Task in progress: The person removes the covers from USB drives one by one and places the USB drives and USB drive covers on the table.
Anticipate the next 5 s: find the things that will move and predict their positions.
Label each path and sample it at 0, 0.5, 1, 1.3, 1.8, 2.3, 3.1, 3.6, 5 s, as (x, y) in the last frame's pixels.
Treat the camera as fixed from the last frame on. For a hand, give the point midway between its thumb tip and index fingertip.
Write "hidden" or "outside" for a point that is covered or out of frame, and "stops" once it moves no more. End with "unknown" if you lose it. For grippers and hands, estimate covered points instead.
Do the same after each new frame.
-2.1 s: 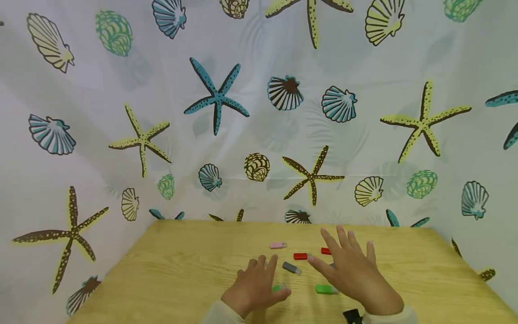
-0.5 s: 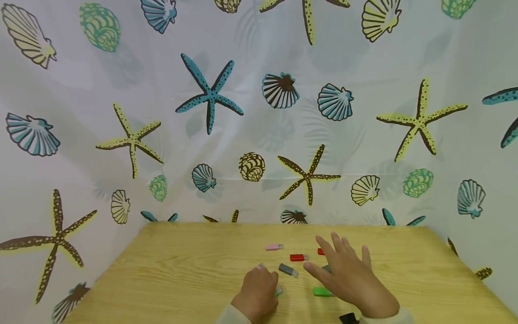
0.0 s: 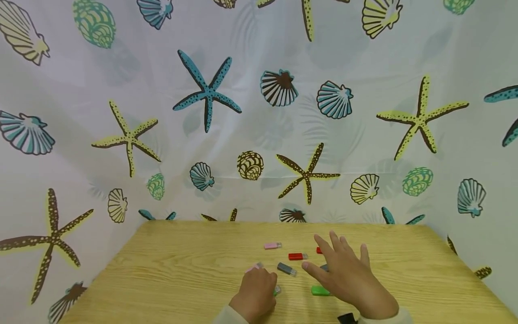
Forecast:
green USB drive: (275, 292) (273, 291) (264, 285) (259, 278) (255, 280) (261, 287) (272, 297) (277, 299) (276, 301)
clear USB drive cover: (278, 289) (276, 288) (271, 282) (267, 275) (265, 275) (272, 284) (286, 295) (292, 298) (290, 299)
left hand: (269, 286) (268, 287) (262, 282) (255, 278) (252, 277) (260, 285) (275, 292) (281, 294) (282, 295)

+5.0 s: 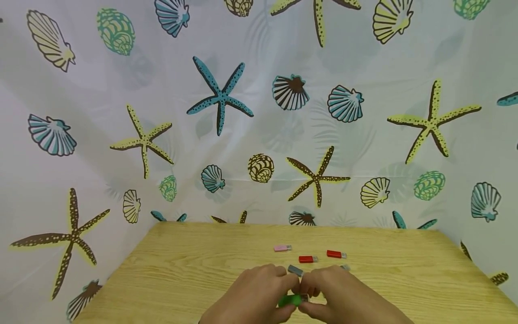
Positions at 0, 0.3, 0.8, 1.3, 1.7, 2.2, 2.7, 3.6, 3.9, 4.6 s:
green USB drive: (290, 301) (289, 304) (288, 306) (288, 307) (288, 306) (289, 307) (290, 309) (291, 310) (292, 312) (289, 305)
clear USB drive cover: (304, 299) (303, 302) (304, 305) (304, 305) (305, 306) (306, 307) (307, 308) (309, 310) (309, 312) (306, 303)
left hand: (296, 295) (296, 298) (298, 301) (298, 301) (297, 302) (297, 303) (298, 304) (299, 307) (298, 307) (297, 301)
right hand: (295, 298) (296, 300) (297, 302) (297, 304) (299, 305) (299, 304) (301, 305) (301, 307) (302, 307) (300, 301)

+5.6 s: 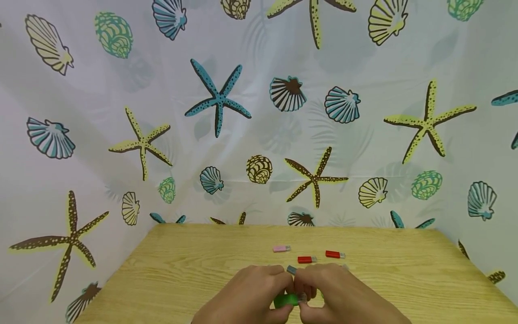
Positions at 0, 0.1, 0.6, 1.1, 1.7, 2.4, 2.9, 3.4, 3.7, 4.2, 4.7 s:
green USB drive: (286, 301) (286, 301) (283, 297) (283, 294) (282, 293) (274, 283) (258, 271) (241, 265) (229, 268) (215, 281) (207, 296)
clear USB drive cover: (302, 298) (302, 298) (299, 294) (300, 291) (303, 289) (328, 268) (348, 258) (375, 258) (384, 261) hidden hidden
left hand: (293, 295) (293, 295) (288, 292) (289, 290) (287, 287) (279, 280) (263, 270) (245, 264) (233, 268) (219, 278) (213, 285)
right hand: (298, 295) (297, 295) (293, 289) (294, 286) (298, 285) (321, 265) (341, 257) (367, 256) (376, 258) (382, 266) unknown

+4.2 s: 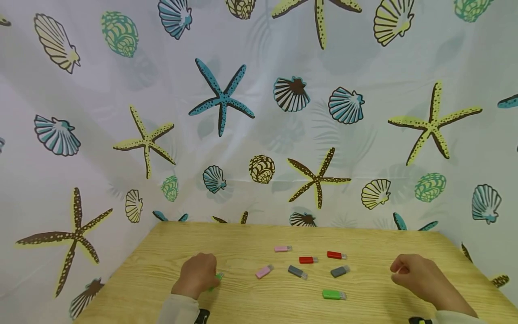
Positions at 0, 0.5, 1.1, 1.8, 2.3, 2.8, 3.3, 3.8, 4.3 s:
green USB drive: (217, 280) (209, 294) (205, 293) (208, 287) stops
left hand: (220, 277) (215, 284) (212, 282) (213, 280) (212, 281) (233, 258) (268, 265) stops

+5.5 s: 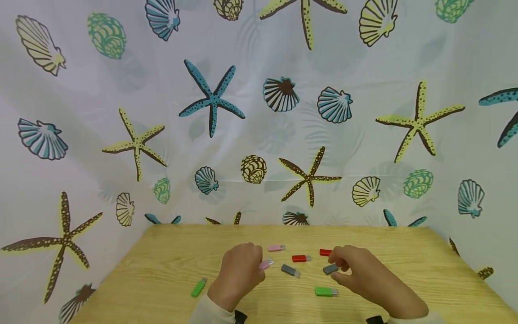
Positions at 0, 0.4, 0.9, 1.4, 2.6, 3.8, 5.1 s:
pink USB drive: (264, 265) (274, 278) (284, 296) (290, 306) (287, 311) (289, 315) (287, 307)
clear USB drive cover: (271, 262) (284, 276) (298, 295) (303, 305) (300, 310) (302, 313) (300, 304)
left hand: (261, 265) (272, 276) (284, 293) (289, 300) (295, 309) (295, 311) (291, 302)
right hand: (328, 267) (315, 272) (302, 289) (297, 302) (295, 310) (297, 312) (294, 300)

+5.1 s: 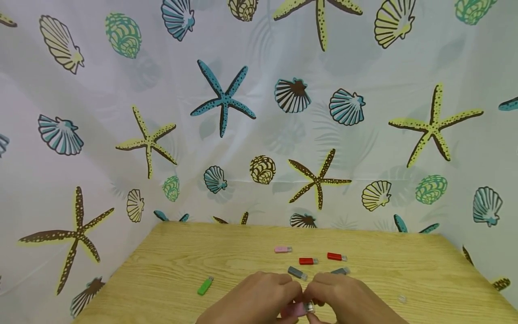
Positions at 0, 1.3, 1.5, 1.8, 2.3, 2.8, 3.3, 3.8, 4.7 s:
pink USB drive: (297, 310) (293, 302) (292, 299) (288, 294) (279, 282) (266, 272) (247, 264) (233, 268) (217, 283)
clear USB drive cover: (310, 307) (307, 298) (308, 296) (319, 289) (340, 275) (366, 265) (373, 263) (385, 265) hidden
left hand: (300, 305) (296, 299) (296, 297) (291, 293) (282, 279) (270, 270) (250, 264) (236, 269) (218, 278)
right hand: (304, 303) (301, 295) (302, 293) (312, 286) (335, 271) (358, 262) (365, 261) (378, 261) (384, 270)

